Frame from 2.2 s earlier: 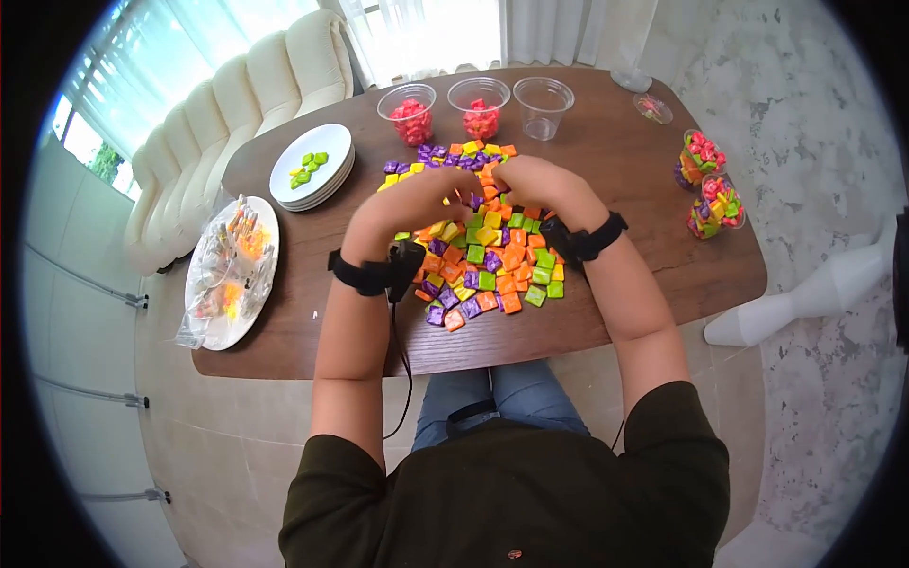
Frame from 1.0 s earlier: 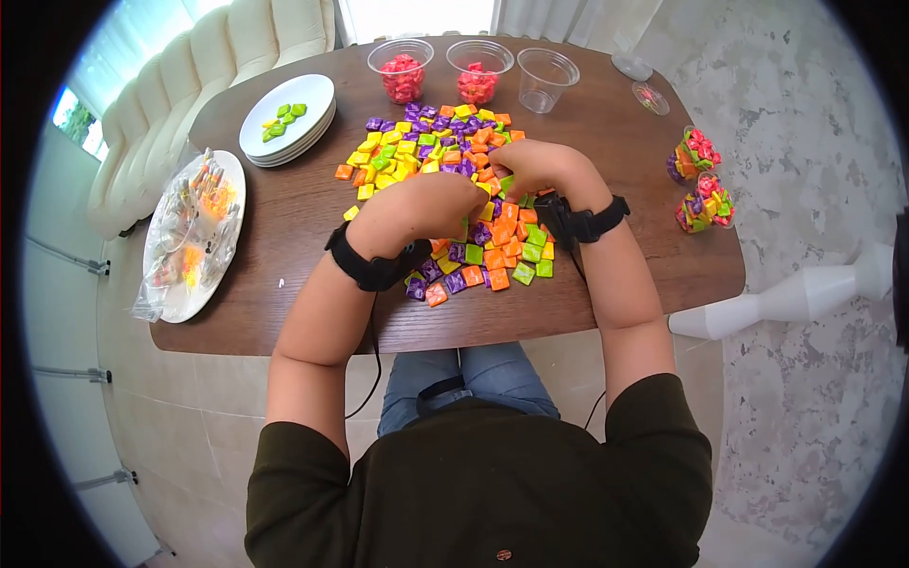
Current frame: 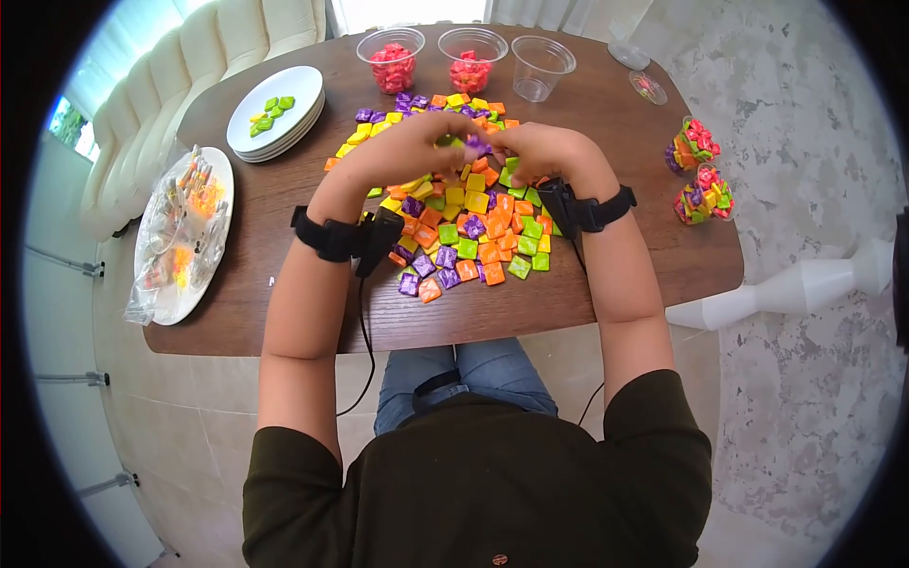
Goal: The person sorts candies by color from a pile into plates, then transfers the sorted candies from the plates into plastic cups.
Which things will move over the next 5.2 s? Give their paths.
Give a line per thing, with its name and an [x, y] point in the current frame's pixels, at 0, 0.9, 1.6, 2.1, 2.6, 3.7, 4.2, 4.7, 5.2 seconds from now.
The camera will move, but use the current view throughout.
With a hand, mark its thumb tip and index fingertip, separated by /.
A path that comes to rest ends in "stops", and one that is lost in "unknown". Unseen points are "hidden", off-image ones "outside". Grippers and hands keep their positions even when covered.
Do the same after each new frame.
handful of mostly green candies: [452, 142] [418, 114] [412, 143] [422, 110] [422, 108] [282, 105] [277, 114] stops
left hand: [474, 155]/[475, 153] [430, 75]/[435, 94] [418, 159]/[415, 144] [425, 84]/[445, 95] [418, 69]/[436, 83] [283, 99]/[281, 89] [402, 139]/[403, 94] [448, 181]/[450, 164] [392, 130]/[391, 125]
right hand: [517, 186]/[513, 161] [467, 138]/[455, 110] [479, 129]/[478, 114] [475, 110]/[474, 90] [456, 106]/[448, 81] [461, 154]/[443, 117] [473, 190]/[460, 161] [483, 181]/[480, 165] [474, 192]/[468, 175]

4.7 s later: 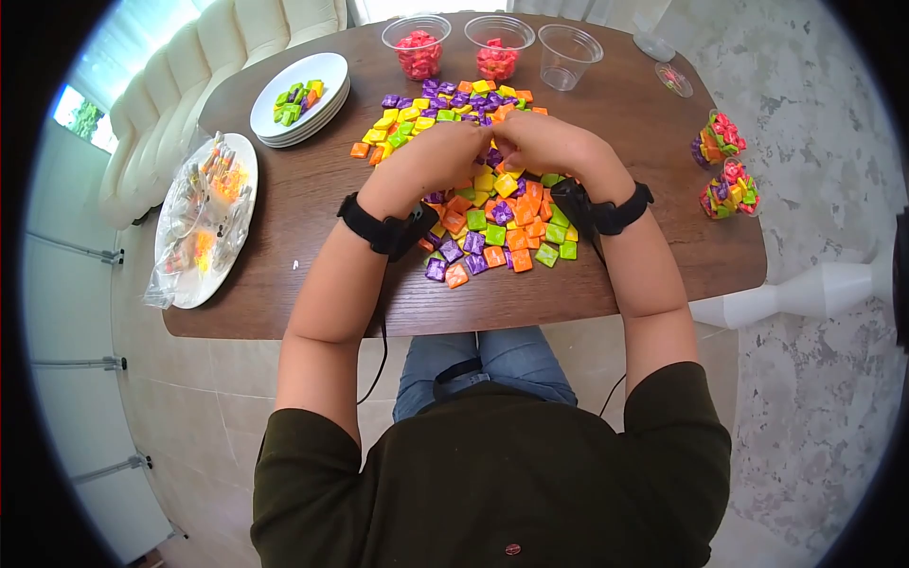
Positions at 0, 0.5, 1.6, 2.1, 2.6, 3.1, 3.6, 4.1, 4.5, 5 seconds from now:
handful of yellow and purple candies: hidden hidden [402, 92] [423, 125] [437, 69] [418, 104] [419, 110] [434, 86] [484, 126] [322, 55]
left hand: [477, 166]/[478, 150] [420, 115]/[419, 109] [421, 70]/[437, 73] [428, 142]/[425, 123] [428, 64]/[442, 71] [430, 108]/[423, 99] [436, 119]/[426, 112] [428, 59]/[459, 59] [476, 92]/[505, 102] [340, 45]/[342, 49]
right hand: [511, 167]/[508, 151] [503, 178]/[496, 161] [497, 147]/[486, 126] [498, 122]/[496, 112] [542, 133]/[546, 118] [547, 82]/[535, 68] [530, 124]/[531, 111] [530, 123]/[539, 111] [484, 115]/[480, 91] [490, 81]/[491, 54]

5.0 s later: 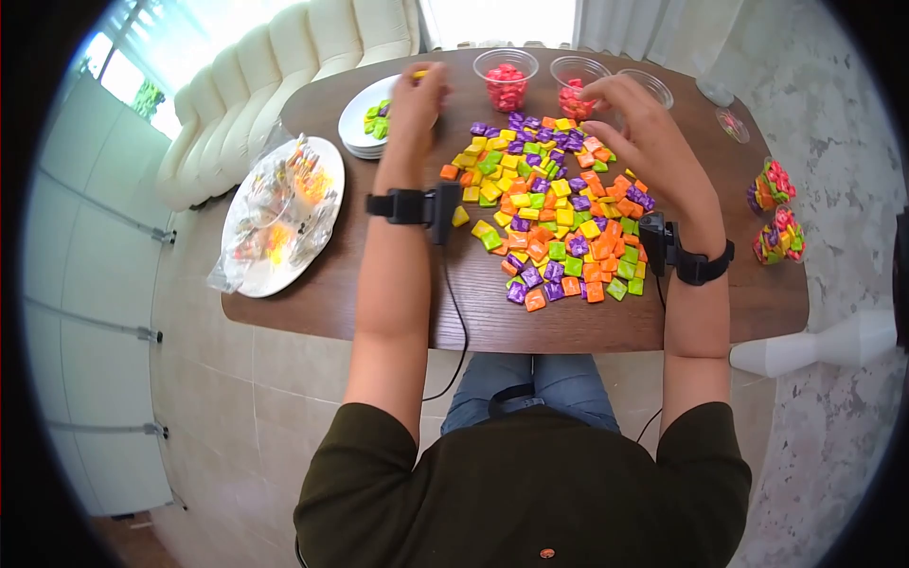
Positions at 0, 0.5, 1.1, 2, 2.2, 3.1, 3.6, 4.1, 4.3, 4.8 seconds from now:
white plate: [384, 112] [384, 112] [384, 112] [390, 108] [387, 115] [669, 169] [698, 153] stops
handful of mostly green candies: [381, 119] [381, 119] [381, 119] [397, 112] [393, 119] [681, 180] [706, 160] stops
handful of yellow and purple candies: [420, 77] [383, 108] [372, 121] [374, 120] [368, 123] [653, 169] [686, 148] stops
left hand: [442, 71]/[443, 75] [388, 101]/[389, 96] [334, 108]/[329, 100] [344, 127]/[340, 112] [330, 118]/[328, 98] [344, 89]/[347, 78] [351, 99]/[353, 92] [368, 91]/[366, 86] [406, 90]/[401, 79] [496, 181]/[508, 149]
right hand: [590, 127]/[591, 103] [585, 153]/[580, 128] [503, 146]/[502, 137] [422, 107]/[438, 90] [423, 115]/[435, 100] [720, 191]/[717, 176] [728, 182]/[731, 177] [731, 179]/[740, 178] [693, 152]/[704, 138] [566, 184]/[548, 162]

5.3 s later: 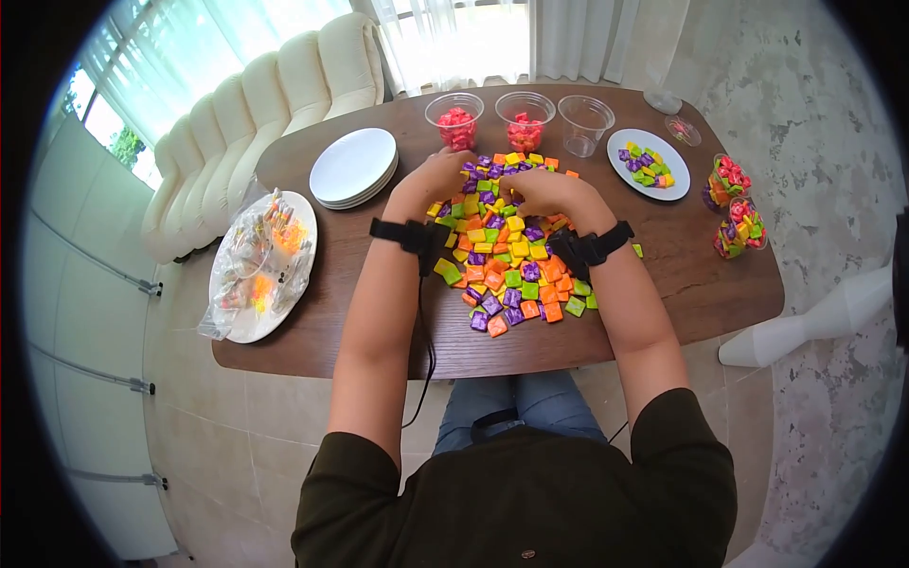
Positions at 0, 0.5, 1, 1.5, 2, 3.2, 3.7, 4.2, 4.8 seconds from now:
handful of purple candies: hidden hidden [487, 182] [470, 166] hidden hidden [468, 149] [511, 184] [486, 169]
left hand: [459, 178]/[472, 163] [479, 194]/[484, 170] [490, 197]/[492, 180] [495, 174]/[483, 175] [476, 213]/[474, 196] [481, 224]/[476, 210] [475, 141]/[482, 133] [499, 154]/[523, 157] [485, 140]/[494, 142]
right hand: [524, 216]/[515, 202] [541, 217]/[530, 208] [531, 193]/[527, 184] [523, 204]/[523, 197] [540, 125]/[530, 133] [527, 142]/[522, 148] [535, 242]/[542, 225] [506, 154]/[515, 138] [503, 150]/[504, 132]

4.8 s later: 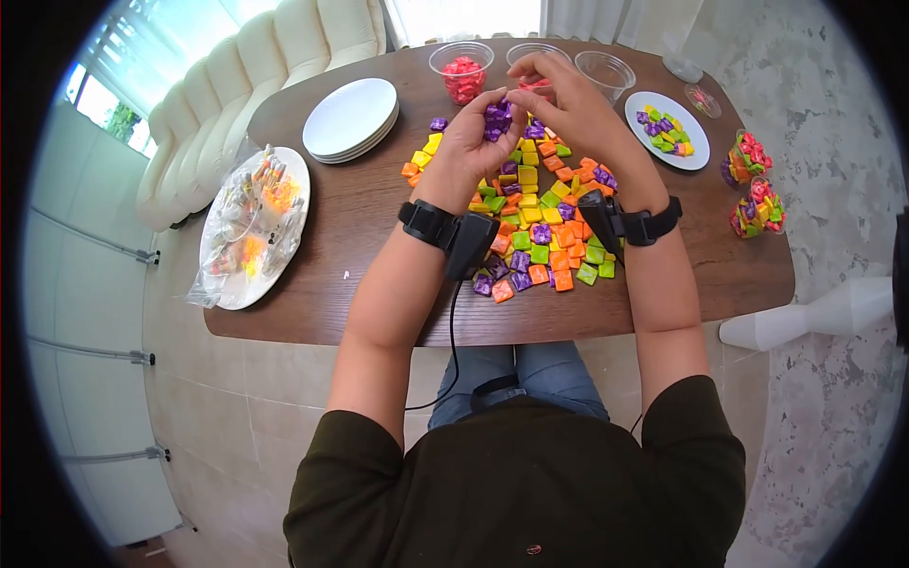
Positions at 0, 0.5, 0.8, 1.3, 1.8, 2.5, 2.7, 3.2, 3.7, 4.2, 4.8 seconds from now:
handful of purple candies: [497, 119] [352, 100] [334, 116] [334, 128] stops
handful of yellow candies: hidden hidden hidden hidden hidden hidden [457, 137] [454, 149] [454, 148] [452, 90] [480, 106]
left hand: [495, 88]/[506, 91] [379, 82]/[366, 86] [358, 107]/[346, 105] [418, 122]/[407, 108] [483, 189]/[479, 164] [466, 155]/[469, 141] [463, 150]/[469, 135] [450, 155]/[460, 142] [455, 162]/[455, 150] [449, 71]/[464, 79] [456, 184]/[451, 168]
right hand: [517, 98]/[519, 79] [526, 105]/[530, 87] [536, 109]/[541, 92] [545, 164]/[537, 141] [548, 175]/[541, 164] [545, 190]/[541, 170] [542, 156]/[548, 147] [557, 146]/[552, 140] [598, 153]/[601, 142] [583, 83]/[584, 87] [567, 188]/[569, 175]

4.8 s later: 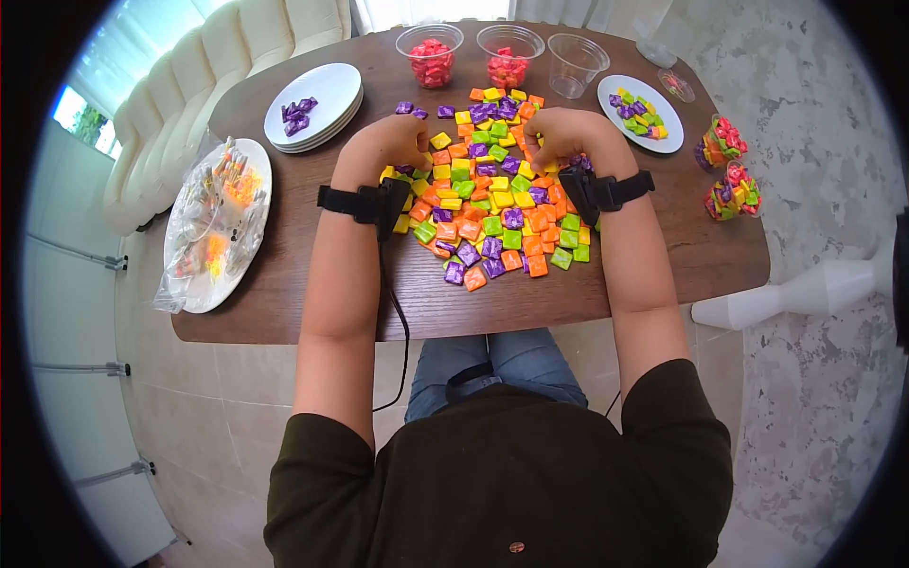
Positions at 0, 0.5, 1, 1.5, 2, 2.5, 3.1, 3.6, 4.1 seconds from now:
handful of yellow candies: [451, 86] [476, 101] [492, 116] [327, 75] [330, 98] [327, 100] [319, 110] stops
left hand: [423, 170]/[418, 153] [472, 80]/[492, 94] [488, 85]/[516, 93] [352, 66]/[340, 70] [345, 98]/[337, 93] [341, 95]/[328, 85] [469, 200]/[466, 161] [462, 154]/[457, 147] [457, 117]/[458, 117]
right hand: [539, 171]/[541, 158] [517, 93]/[525, 89] [497, 121]/[488, 90] [506, 100]/[504, 72] [509, 124]/[506, 97] [504, 181]/[479, 151] [516, 164]/[501, 144] [537, 132]/[522, 128] [523, 151]/[518, 136]

